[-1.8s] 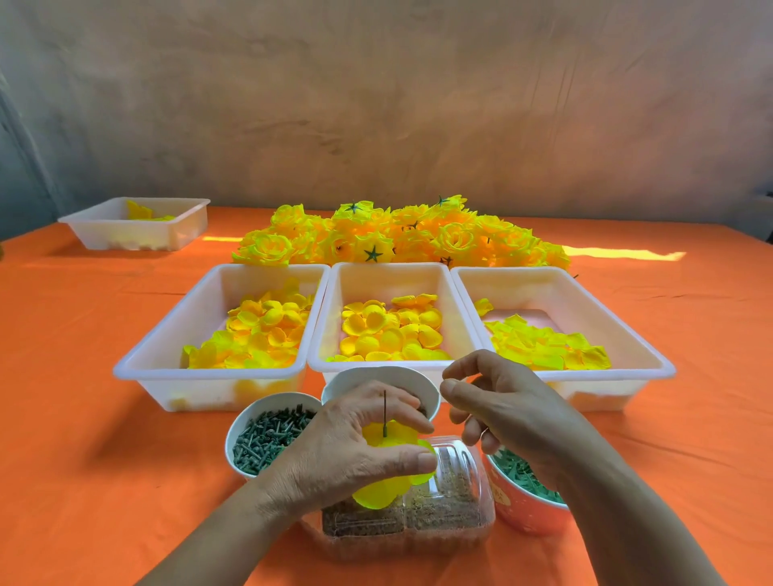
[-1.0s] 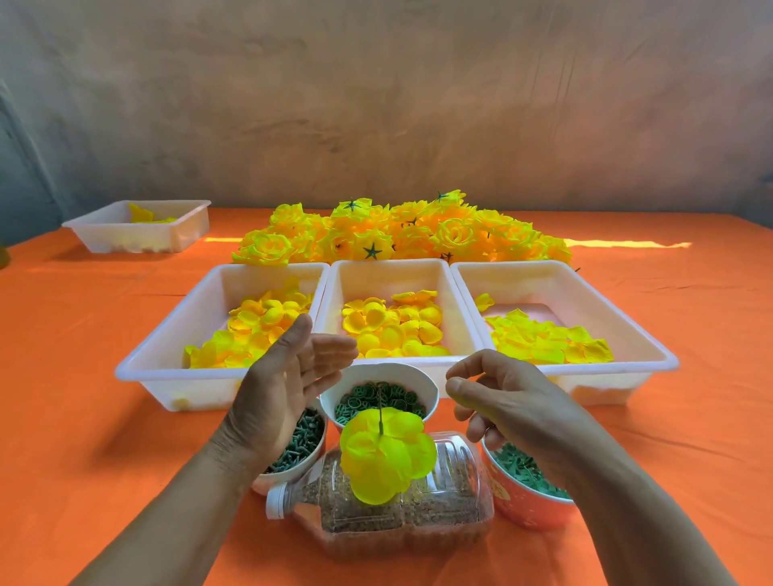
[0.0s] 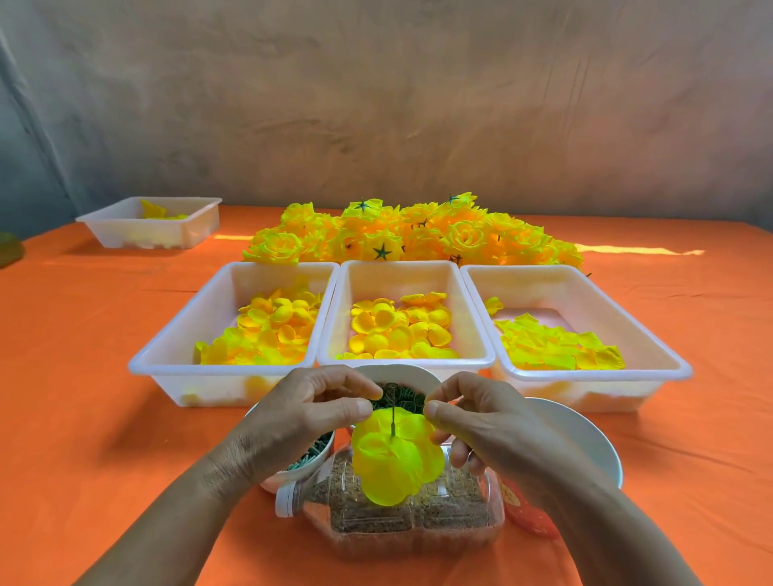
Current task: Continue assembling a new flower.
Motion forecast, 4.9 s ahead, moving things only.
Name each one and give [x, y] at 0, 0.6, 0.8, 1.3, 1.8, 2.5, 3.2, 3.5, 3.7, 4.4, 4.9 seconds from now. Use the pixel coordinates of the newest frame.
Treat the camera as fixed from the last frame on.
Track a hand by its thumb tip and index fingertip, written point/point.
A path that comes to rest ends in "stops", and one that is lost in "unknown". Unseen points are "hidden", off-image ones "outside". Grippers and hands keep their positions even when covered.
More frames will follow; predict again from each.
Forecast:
small yellow petal layer: [394, 440] [393, 438] [392, 437] [391, 434] [393, 425] [387, 430] [392, 434] [396, 396] [396, 388] [318, 329] [308, 324]
left hand: [371, 410]/[385, 395] [386, 416]/[380, 402] [389, 414]/[385, 395] [382, 433]/[386, 392] [380, 414]/[393, 380] [377, 439]/[394, 401] [384, 423]/[397, 385] [389, 395]/[396, 357] [387, 383]/[398, 346] [311, 328]/[318, 313] [293, 323]/[304, 313]
right hand: [422, 406]/[426, 411] [418, 401]/[422, 394] [417, 397]/[419, 387] [413, 391]/[409, 379] [427, 428]/[397, 378] [387, 431]/[379, 398] [391, 439]/[377, 408] [401, 438]/[377, 400] [401, 433]/[380, 400] [429, 343]/[420, 334] [401, 307]/[395, 305]

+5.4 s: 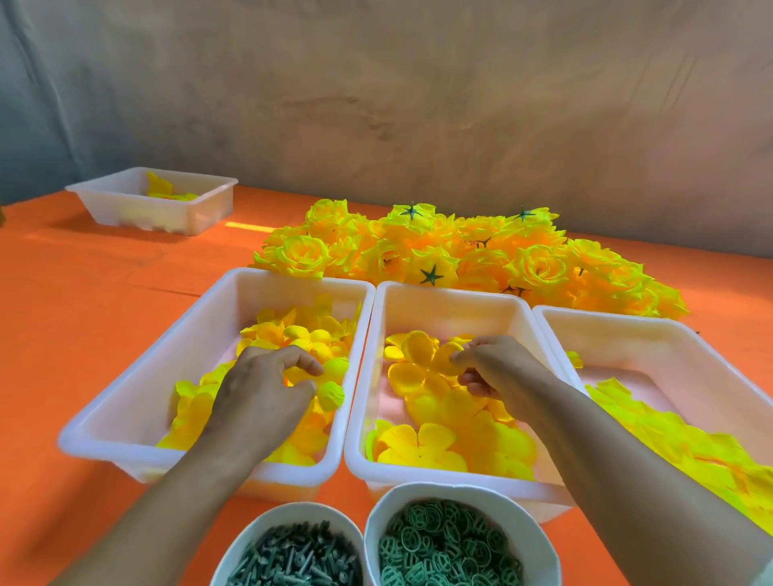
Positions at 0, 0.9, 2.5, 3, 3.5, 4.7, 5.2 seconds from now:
rounded yellow four-petal layer: [435, 371] [439, 377] [505, 331] [540, 516] outside hidden outside
left hand: [315, 379]/[328, 370] [350, 379]/[358, 372] [358, 325]/[368, 363] [565, 504]/[501, 423] [547, 554]/[555, 496] outside outside
right hand: [448, 361]/[454, 361] [433, 343]/[430, 340] [500, 308]/[529, 291] unknown

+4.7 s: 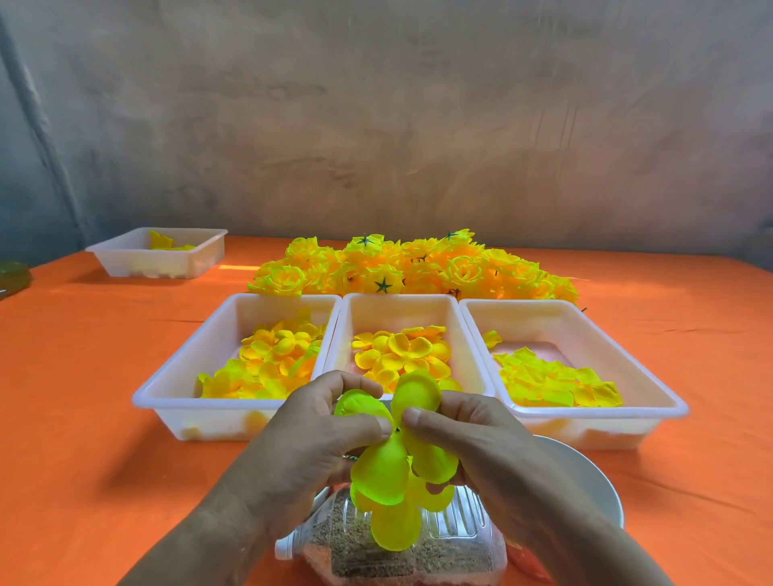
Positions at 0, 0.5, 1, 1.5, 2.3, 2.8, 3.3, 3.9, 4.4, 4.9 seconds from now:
rounded yellow four-petal layer: [397, 435] [397, 447] [395, 475] [396, 480] [398, 496] stops
large pointed yellow petal layer: hidden hidden hidden hidden hidden hidden [531, 366] hidden hidden [504, 314]
left hand: [394, 435]/[391, 394] [400, 450]/[393, 403] [394, 470]/[390, 424] [372, 441]/[390, 392] [438, 513]/[444, 487] unknown
right hand: [401, 415]/[388, 427] [395, 430]/[393, 447] [408, 462]/[401, 472] [452, 414]/[462, 421] [468, 405]/[467, 412] [525, 370]/[523, 380] unknown

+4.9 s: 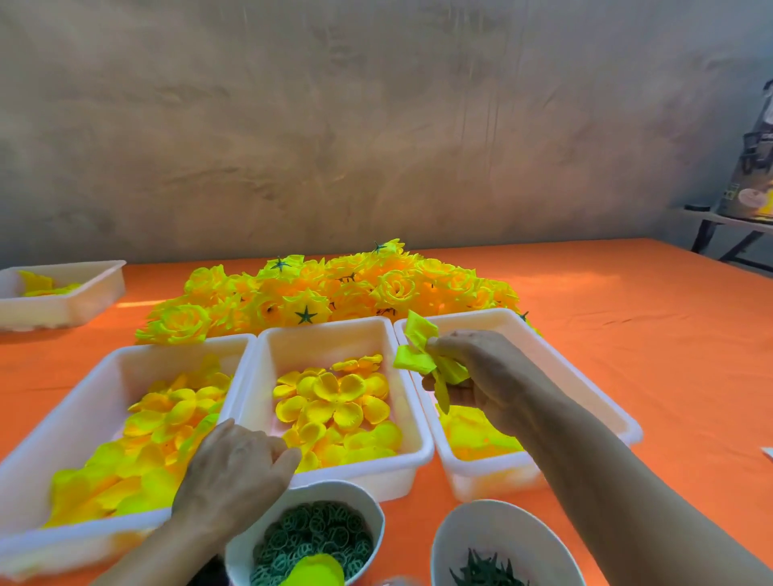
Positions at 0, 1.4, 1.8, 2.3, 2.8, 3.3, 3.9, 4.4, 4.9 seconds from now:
large pointed yellow petal layer: [429, 358] [267, 507] [269, 502] [286, 513] [283, 569] [281, 581] outside outside outside
left hand: [294, 441]/[262, 476] [209, 513]/[251, 468] [233, 516]/[234, 442] [244, 543]/[260, 481] outside/[255, 522] outside/[251, 520] outside/[264, 535] outside/[279, 539] outside/[276, 565]
right hand: [422, 347]/[419, 352] [283, 528]/[272, 524] [346, 484]/[324, 460] [248, 549]/[289, 444] outside/[267, 503] outside/[264, 521] outside/[270, 536] outside/[278, 575] outside/[291, 575]

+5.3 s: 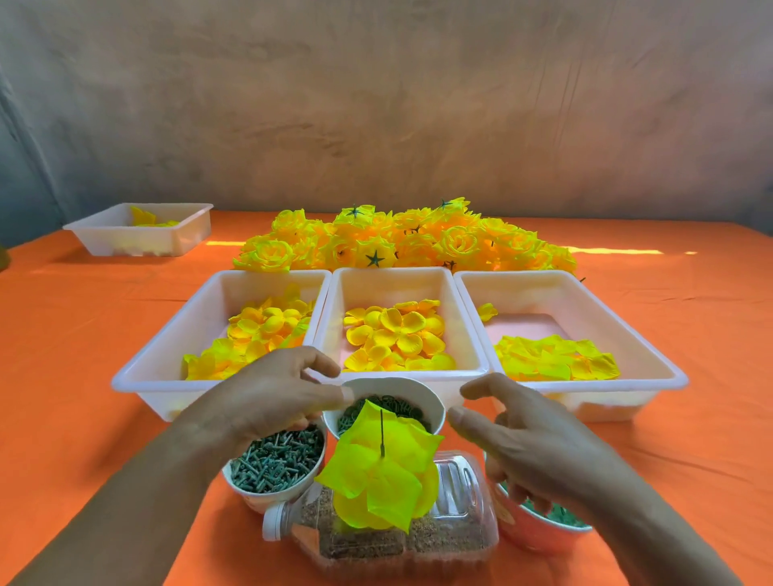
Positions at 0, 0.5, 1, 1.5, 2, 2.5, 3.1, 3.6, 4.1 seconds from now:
large pointed yellow petal layer: hidden [532, 352] [527, 354] [539, 323] [566, 305] [566, 311] [546, 286] [545, 316] [522, 305]
left hand: [353, 392]/[347, 372] [366, 347]/[368, 346] [371, 348]/[367, 361] [372, 345]/[372, 358] [374, 336]/[374, 351] [372, 338]/[374, 354] [366, 341]/[366, 356] stops
right hand: [447, 406]/[456, 392] [558, 343]/[548, 349] [529, 347]/[529, 347] [553, 322]/[556, 322] [572, 301]/[582, 298] [569, 316]/[564, 309] [545, 284]/[536, 281] [546, 305]/[539, 309] [520, 296]/[516, 296]

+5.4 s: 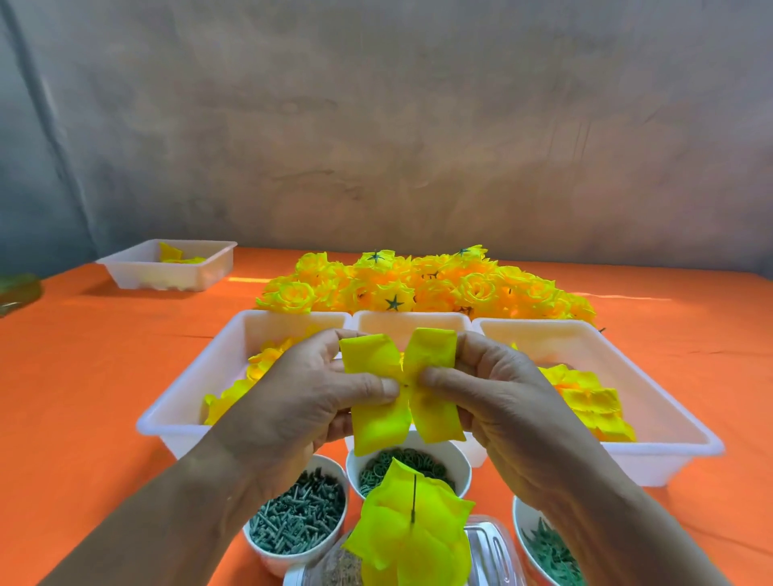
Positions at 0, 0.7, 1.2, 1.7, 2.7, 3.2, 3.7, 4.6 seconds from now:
large pointed yellow petal layer: [403, 387] [409, 394] [413, 399] [413, 456] [413, 474] [414, 477] [416, 500] [412, 537]

